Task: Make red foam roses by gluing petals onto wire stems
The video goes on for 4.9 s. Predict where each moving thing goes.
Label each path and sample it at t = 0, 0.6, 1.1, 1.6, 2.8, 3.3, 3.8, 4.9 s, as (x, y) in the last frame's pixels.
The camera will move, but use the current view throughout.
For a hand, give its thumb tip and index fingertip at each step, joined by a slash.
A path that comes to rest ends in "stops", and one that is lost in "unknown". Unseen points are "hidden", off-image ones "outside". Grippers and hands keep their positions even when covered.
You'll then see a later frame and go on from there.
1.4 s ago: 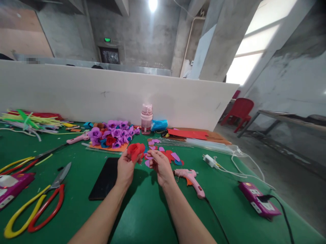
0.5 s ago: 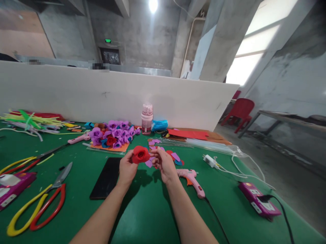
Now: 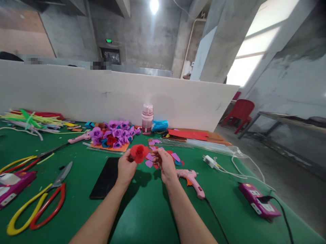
left hand: (142, 156)/(140, 151) (140, 157)/(138, 156) (144, 156)/(142, 153) (143, 156)/(143, 152) (143, 156)/(142, 152) (143, 154)/(141, 152) (150, 160)/(148, 158) (147, 157)/(146, 156)
right hand: (158, 148)/(154, 152) (145, 155)/(144, 158) (150, 152)/(149, 156) (150, 152)/(149, 156) (152, 152)/(149, 157) (156, 152)/(156, 148) (150, 156)/(148, 154) (158, 149)/(157, 147)

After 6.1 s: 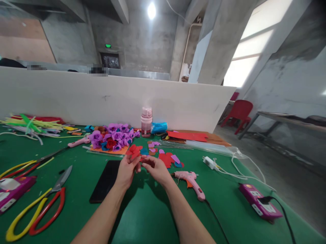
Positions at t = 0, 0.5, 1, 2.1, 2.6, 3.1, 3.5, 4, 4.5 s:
red foam rose on wire stem: (134, 152) (162, 141) (160, 140) (144, 146) (143, 148) (145, 149) (147, 151) stops
left hand: (142, 156)/(140, 153) (162, 184)/(166, 179) (180, 210)/(170, 218) (146, 152)/(147, 155) (146, 152)/(145, 150) (149, 155)/(147, 150) (152, 156)/(149, 152) stops
right hand: (142, 164)/(142, 163) (159, 152)/(158, 153) (156, 153)/(156, 153) (144, 164)/(144, 166) (151, 153)/(151, 157) (152, 153)/(152, 155) (152, 156)/(150, 154) (156, 156)/(152, 155) (157, 154)/(155, 150)

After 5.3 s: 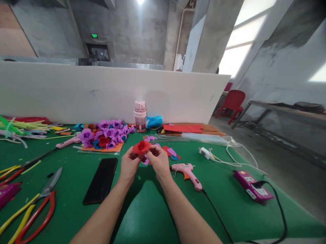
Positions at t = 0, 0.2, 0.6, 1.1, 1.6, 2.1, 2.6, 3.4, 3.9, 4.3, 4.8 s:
red foam rose on wire stem: (142, 148) (143, 148) (142, 149) (138, 150) (139, 152) (142, 153) (145, 155) (143, 151) (143, 152) (145, 153) (147, 155)
left hand: (146, 152)/(144, 149) (146, 153)/(143, 151) (143, 154)/(142, 148) (139, 152)/(138, 148) (140, 154)/(140, 149) (141, 156)/(143, 150) (145, 156)/(146, 151) (145, 154)/(144, 150) (145, 154)/(145, 149) (145, 155)/(146, 150) (147, 159)/(149, 153)
right hand: (146, 151)/(146, 150) (145, 150)/(147, 150) (145, 151)/(145, 150) (150, 146)/(148, 148) (147, 147)/(145, 152) (154, 142)/(146, 148) (156, 142)/(149, 151) (151, 144)/(147, 149) (155, 143)/(148, 147) (155, 142)/(148, 149) (153, 144)/(149, 148)

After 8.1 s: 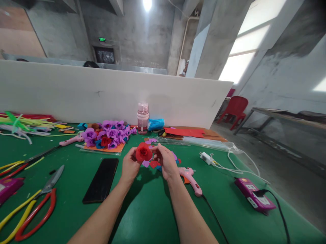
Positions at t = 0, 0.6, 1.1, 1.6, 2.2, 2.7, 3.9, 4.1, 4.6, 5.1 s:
red foam rose on wire stem: (144, 152) (141, 153) (143, 154) (140, 154) (139, 154) (144, 157) (146, 145) (144, 147) (139, 149) (141, 151)
right hand: (158, 144)/(152, 150) (152, 146)/(149, 155) (151, 147)/(148, 155) (159, 143)/(153, 148) (154, 145)/(149, 151) (161, 142)/(152, 148) (145, 154)/(148, 155) (143, 156)/(146, 157) (152, 147)/(148, 151) (155, 146)/(154, 152)

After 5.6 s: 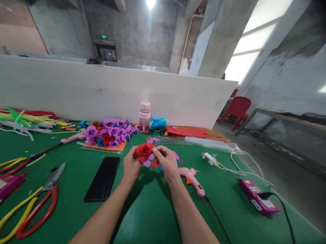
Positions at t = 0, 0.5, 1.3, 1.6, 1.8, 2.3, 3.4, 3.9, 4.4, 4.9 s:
red foam rose on wire stem: (145, 152) (146, 152) (145, 151) (143, 150) (143, 150) (139, 146) (145, 147) (142, 147) (142, 145) (151, 150)
left hand: (147, 154)/(145, 150) (148, 154)/(146, 150) (146, 154)/(145, 150) (147, 153)/(144, 149) (146, 153)/(144, 148) (145, 152)/(143, 147) (148, 154)/(144, 153) (147, 152)/(144, 153) (146, 151)/(148, 157) (146, 157)/(149, 153)
right hand: (153, 148)/(153, 153) (153, 148)/(154, 154) (150, 150)/(152, 156) (154, 147)/(153, 154) (155, 148)/(152, 152) (149, 151)/(148, 152) (156, 148)/(157, 145) (152, 155)/(150, 153) (146, 152)/(147, 152) (150, 155)/(149, 149)

